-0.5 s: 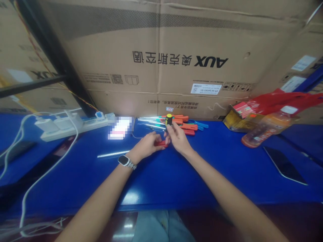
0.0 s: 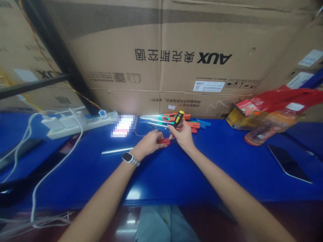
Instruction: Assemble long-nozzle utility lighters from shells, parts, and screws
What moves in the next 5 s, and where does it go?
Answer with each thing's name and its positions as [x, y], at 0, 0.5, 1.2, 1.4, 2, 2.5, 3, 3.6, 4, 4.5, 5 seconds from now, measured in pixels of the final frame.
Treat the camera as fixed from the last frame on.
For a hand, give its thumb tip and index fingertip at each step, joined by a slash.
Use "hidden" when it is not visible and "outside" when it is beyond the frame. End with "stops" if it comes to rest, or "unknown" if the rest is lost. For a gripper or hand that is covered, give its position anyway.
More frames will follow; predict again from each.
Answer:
black and yellow screwdriver: [176, 124] [170, 123] [169, 122] [171, 124] [183, 140] [192, 145] stops
red long-nozzle lighter: [161, 142] [161, 142] [161, 143] [161, 143] [159, 145] [172, 139] [179, 132] stops
blue lighter shell half: [204, 122] [204, 122] [204, 122] [204, 122] [204, 122] [204, 122] [204, 122] [204, 122] [206, 118] [205, 119] [217, 124]
left hand: [167, 146]/[161, 143] [167, 146]/[161, 143] [167, 146]/[162, 143] [167, 146]/[161, 143] [158, 149]/[158, 142] [172, 141]/[176, 137] [165, 114]/[169, 113] [170, 117]/[172, 118] [192, 121]/[193, 122] [193, 120]/[192, 122] [197, 125]/[198, 125]
right hand: [167, 126]/[174, 126] [165, 127]/[170, 130] [167, 126]/[167, 128] [165, 127]/[172, 128] [179, 142]/[185, 145] [176, 144]/[173, 134] [184, 116]/[182, 113] [199, 120]/[195, 118] [202, 127]/[202, 121] [204, 127]/[204, 125] [213, 130]/[212, 129]

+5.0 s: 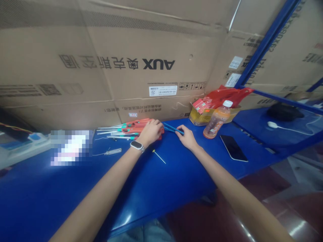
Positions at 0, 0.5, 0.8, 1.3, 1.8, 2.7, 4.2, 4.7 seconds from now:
blue lighter shell half: [169, 130] [174, 128] [176, 139] [128, 161] [122, 165] [115, 167] stops
blue lighter shell half: [174, 128] [181, 126] [181, 130] [129, 147] [125, 142] [111, 149] stops
small lighter valve part with wires: [113, 152] [113, 152] [113, 152] [113, 152] [113, 152] [113, 152] [119, 151] [125, 150]
left hand: [161, 130]/[163, 129] [171, 128]/[173, 126] [167, 129]/[169, 129] [120, 168]/[125, 164] [115, 163]/[117, 161] [103, 147]/[107, 141] [101, 149]/[106, 150] [92, 153]/[98, 150]
right hand: [177, 131]/[176, 131] [177, 131]/[179, 129] [176, 132]/[177, 129] [139, 144]/[133, 142] [138, 140]/[138, 137] [134, 141]/[130, 136] [125, 154]/[125, 153] [132, 153]/[132, 151]

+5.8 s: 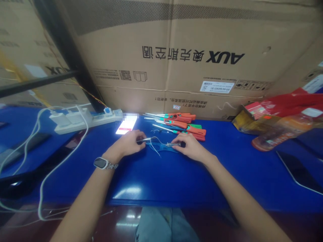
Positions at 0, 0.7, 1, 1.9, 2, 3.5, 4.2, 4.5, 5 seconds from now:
small lighter valve part with wires: [170, 145] [169, 145] [170, 138] [168, 138] [168, 140] [157, 137] [163, 132] [164, 133] [163, 136]
silver metal nozzle tube: [144, 140] [141, 142] [145, 138] [147, 137] [147, 138] [137, 151] [144, 135] [139, 136] [140, 137]
left hand: [143, 144]/[146, 142] [147, 143]/[150, 141] [147, 138]/[150, 138] [153, 137]/[154, 139] [154, 137]/[157, 138] [147, 144]/[149, 141] [151, 137]/[152, 134] stops
right hand: [173, 146]/[172, 145] [173, 147]/[173, 145] [173, 141]/[172, 139] [163, 128]/[164, 127] [165, 129]/[167, 128] [158, 136]/[166, 136] [158, 132]/[169, 137] [157, 134]/[169, 138] [158, 137]/[170, 138]

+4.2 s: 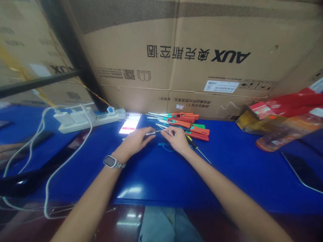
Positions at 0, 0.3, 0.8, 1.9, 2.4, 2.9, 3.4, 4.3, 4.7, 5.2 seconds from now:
small lighter valve part with wires: [167, 131] [168, 133] [167, 136] [169, 134] [169, 135] [169, 139] [166, 136] [169, 139] [167, 138] [166, 139]
left hand: [154, 136]/[155, 134] [154, 136]/[156, 135] [155, 137]/[156, 136] [155, 136]/[155, 135] [156, 136]/[159, 133] [157, 136]/[161, 135] [157, 136]/[158, 132] [159, 137]/[161, 135] [159, 139]/[159, 137] [160, 140]/[161, 138]
right hand: [162, 132]/[173, 137] [161, 134]/[173, 137] [162, 136]/[174, 138] [161, 134]/[164, 136] [163, 132]/[166, 136] [166, 129]/[169, 136] [163, 134]/[163, 139] [168, 128]/[164, 130] [166, 136]/[168, 140] [166, 141]/[169, 146]

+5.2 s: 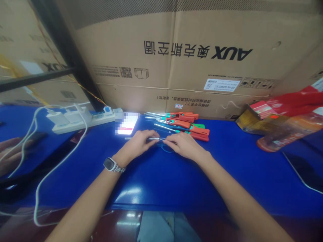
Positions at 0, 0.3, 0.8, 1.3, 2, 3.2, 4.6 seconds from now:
small lighter valve part with wires: [165, 140] [164, 140] [169, 141] [171, 140] [170, 140] [177, 139] [178, 138]
silver metal nozzle tube: [142, 138] [142, 139] [142, 139] [142, 138] [145, 140] [149, 142] [148, 142]
left hand: [158, 140]/[159, 139] [158, 141]/[160, 140] [160, 141]/[164, 140] [158, 139]/[162, 138] [160, 142]/[164, 140] [164, 146]/[166, 144] [163, 143]/[164, 142]
right hand: [164, 142]/[167, 147] [165, 142]/[167, 147] [166, 144]/[167, 143] [173, 141]/[174, 140] [172, 143]/[165, 142] [178, 147]/[174, 144] [180, 148]/[176, 144]

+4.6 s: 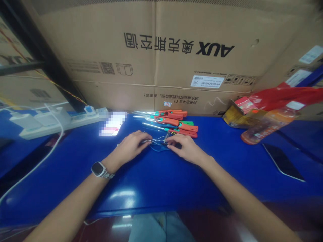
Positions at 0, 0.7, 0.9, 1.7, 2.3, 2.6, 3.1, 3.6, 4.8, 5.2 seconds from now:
small lighter valve part with wires: [167, 137] [166, 138] [167, 138] [167, 138] [167, 139] [167, 139] [166, 139] [162, 139] [161, 140] [163, 139]
silver metal nozzle tube: [135, 143] [134, 143] [134, 144] [132, 145] [132, 145] [132, 144] [130, 144] stops
left hand: [151, 143]/[153, 141] [150, 144]/[152, 142] [155, 146]/[157, 143] [161, 149]/[162, 149] [160, 152]/[160, 151] [160, 151]/[160, 152] [158, 149]/[158, 148] [158, 150]/[161, 148] [158, 145]/[158, 142] [158, 148]/[157, 148]
right hand: [169, 146]/[164, 143] [169, 147]/[165, 147] [168, 148]/[165, 147] [170, 153]/[164, 150] [172, 155]/[164, 150] [171, 157]/[164, 148] [171, 155]/[163, 146] [161, 131]/[160, 131] [159, 142]/[160, 143] [162, 149]/[159, 149]

